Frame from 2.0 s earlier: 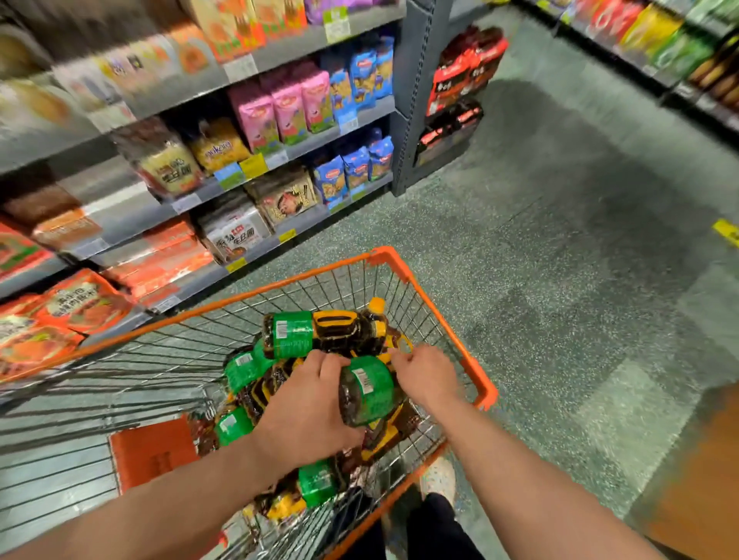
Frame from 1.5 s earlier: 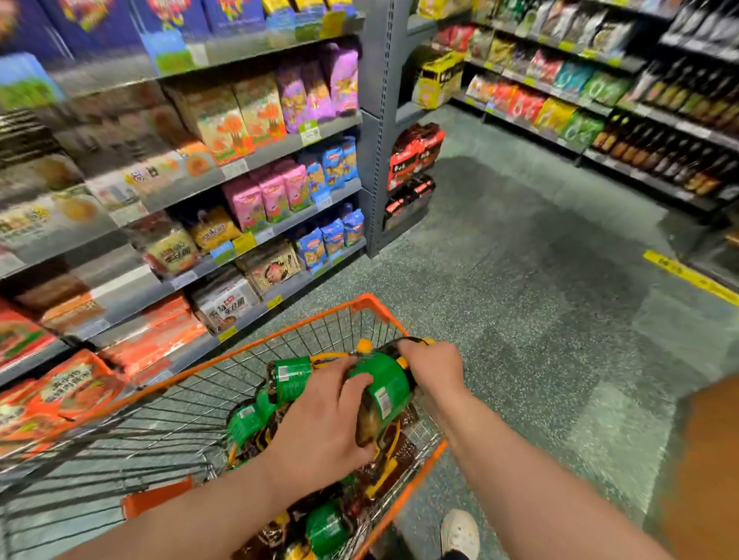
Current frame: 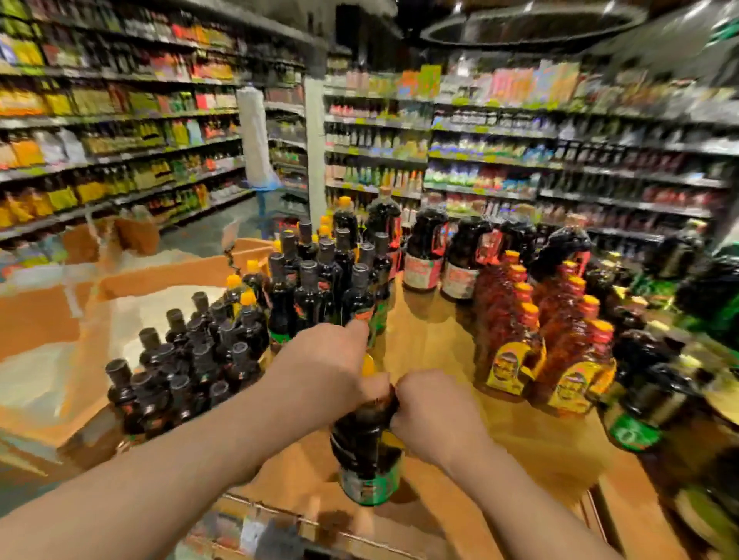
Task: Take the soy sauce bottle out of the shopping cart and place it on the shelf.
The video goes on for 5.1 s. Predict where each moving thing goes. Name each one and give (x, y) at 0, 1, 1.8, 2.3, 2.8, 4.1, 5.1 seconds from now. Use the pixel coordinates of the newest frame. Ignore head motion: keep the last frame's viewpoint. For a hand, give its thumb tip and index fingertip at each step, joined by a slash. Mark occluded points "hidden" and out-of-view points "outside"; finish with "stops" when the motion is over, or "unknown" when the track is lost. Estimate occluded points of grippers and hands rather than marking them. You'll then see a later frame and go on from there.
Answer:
dark soy sauce bottle with green label and yellow cap: (367, 439) (438, 324) (475, 277) (475, 266) (473, 263) (474, 251) hidden
left hand: (393, 367)/(356, 345) (451, 326)/(443, 289) (465, 287)/(462, 247) (469, 270)/(468, 237) (468, 264)/(471, 238) (408, 306)/(403, 303) unknown
right hand: (398, 399)/(409, 406) (468, 307)/(466, 311) (476, 256)/(487, 253) (484, 246)/(485, 244) (479, 246)/(475, 241) (414, 301)/(421, 307) unknown

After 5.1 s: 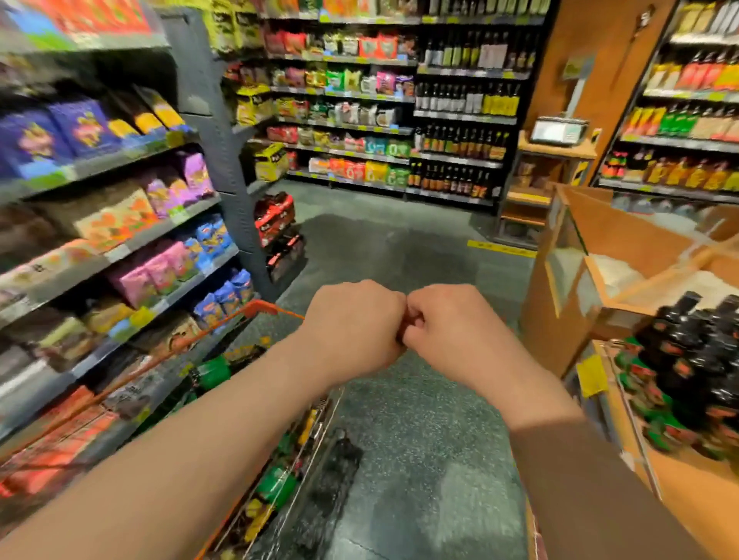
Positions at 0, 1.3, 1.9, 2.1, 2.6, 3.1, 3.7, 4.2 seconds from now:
dark soy sauce bottle with green label and yellow cap: (226, 366) (226, 366) (232, 365) (236, 368) (241, 363) (236, 329) (263, 262) (387, 279)
left hand: (396, 324)/(385, 312) (226, 319)/(206, 303) (232, 376)/(216, 349) (229, 378)/(219, 350) (238, 378)/(220, 357) (250, 334)/(215, 329) (270, 249)/(250, 245) (410, 273)/(401, 253)
right hand: (393, 320)/(413, 328) (227, 296)/(224, 293) (245, 367)/(228, 342) (243, 372)/(229, 346) (244, 359)/(241, 337) (228, 284)/(243, 287) (251, 237)/(255, 227) (396, 241)/(397, 216)

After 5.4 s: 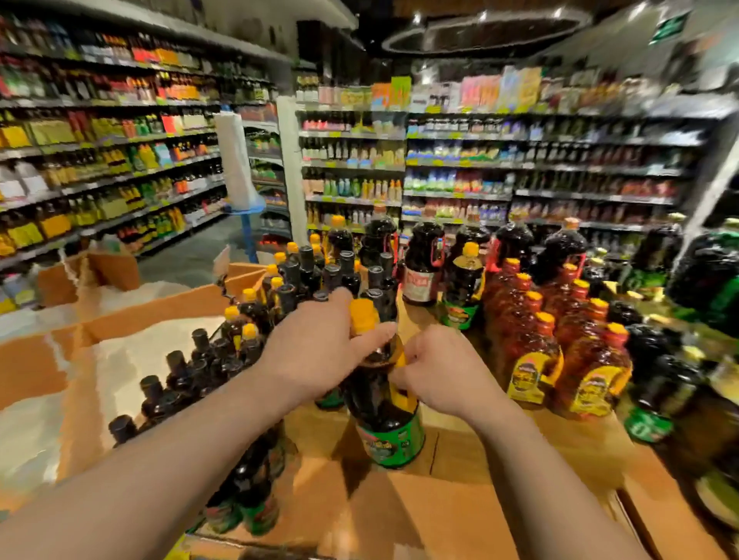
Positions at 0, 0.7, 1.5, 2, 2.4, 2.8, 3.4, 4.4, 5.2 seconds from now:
dark soy sauce bottle with green label and yellow cap: (381, 395) (457, 352) (453, 331) (443, 324) (433, 306) (432, 290) (434, 277) (458, 249) hidden
left hand: (397, 320)/(351, 310) (480, 305)/(443, 297) (444, 322)/(437, 291) (433, 300)/(427, 283) (426, 288)/(420, 264) (421, 260)/(420, 252) (425, 239)/(424, 246) (446, 287)/(432, 269) outside
right hand: (398, 375)/(431, 377) (472, 334)/(485, 337) (441, 336)/(455, 302) (432, 326)/(439, 291) (422, 304)/(430, 274) (423, 285)/(433, 263) (429, 264)/(441, 257) (444, 264)/(445, 266) outside

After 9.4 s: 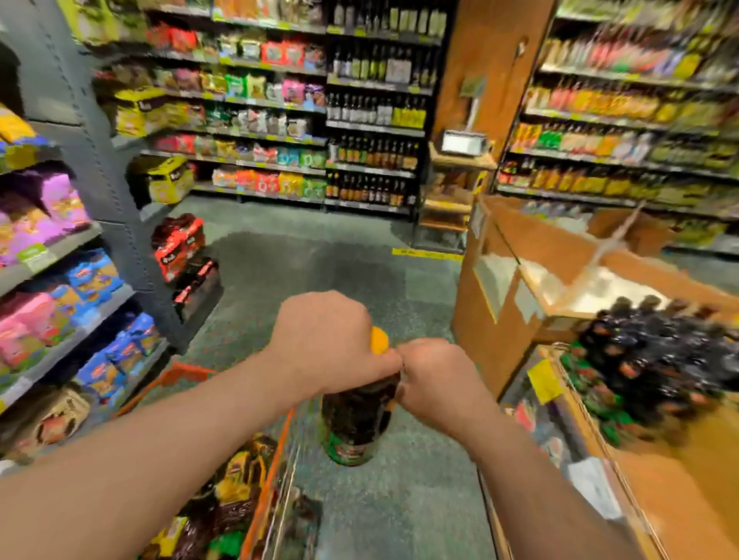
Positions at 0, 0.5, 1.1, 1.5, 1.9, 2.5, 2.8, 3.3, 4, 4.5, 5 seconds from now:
dark soy sauce bottle with green label and yellow cap: (356, 408) outside outside outside outside outside outside outside outside outside outside
left hand: (414, 351)/(349, 336) outside outside outside outside outside outside outside outside outside outside
right hand: (392, 378)/(403, 370) outside outside outside outside outside outside outside outside outside outside

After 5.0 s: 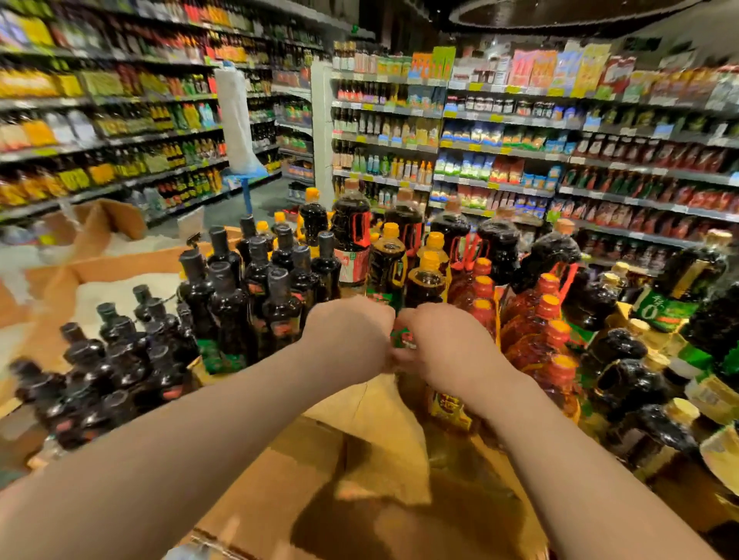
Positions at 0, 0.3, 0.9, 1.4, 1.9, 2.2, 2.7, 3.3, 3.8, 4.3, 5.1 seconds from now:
left hand: (398, 352)/(382, 328) (355, 454)/(326, 417) unknown
right hand: (389, 348)/(389, 322) (340, 443)/(323, 404) unknown

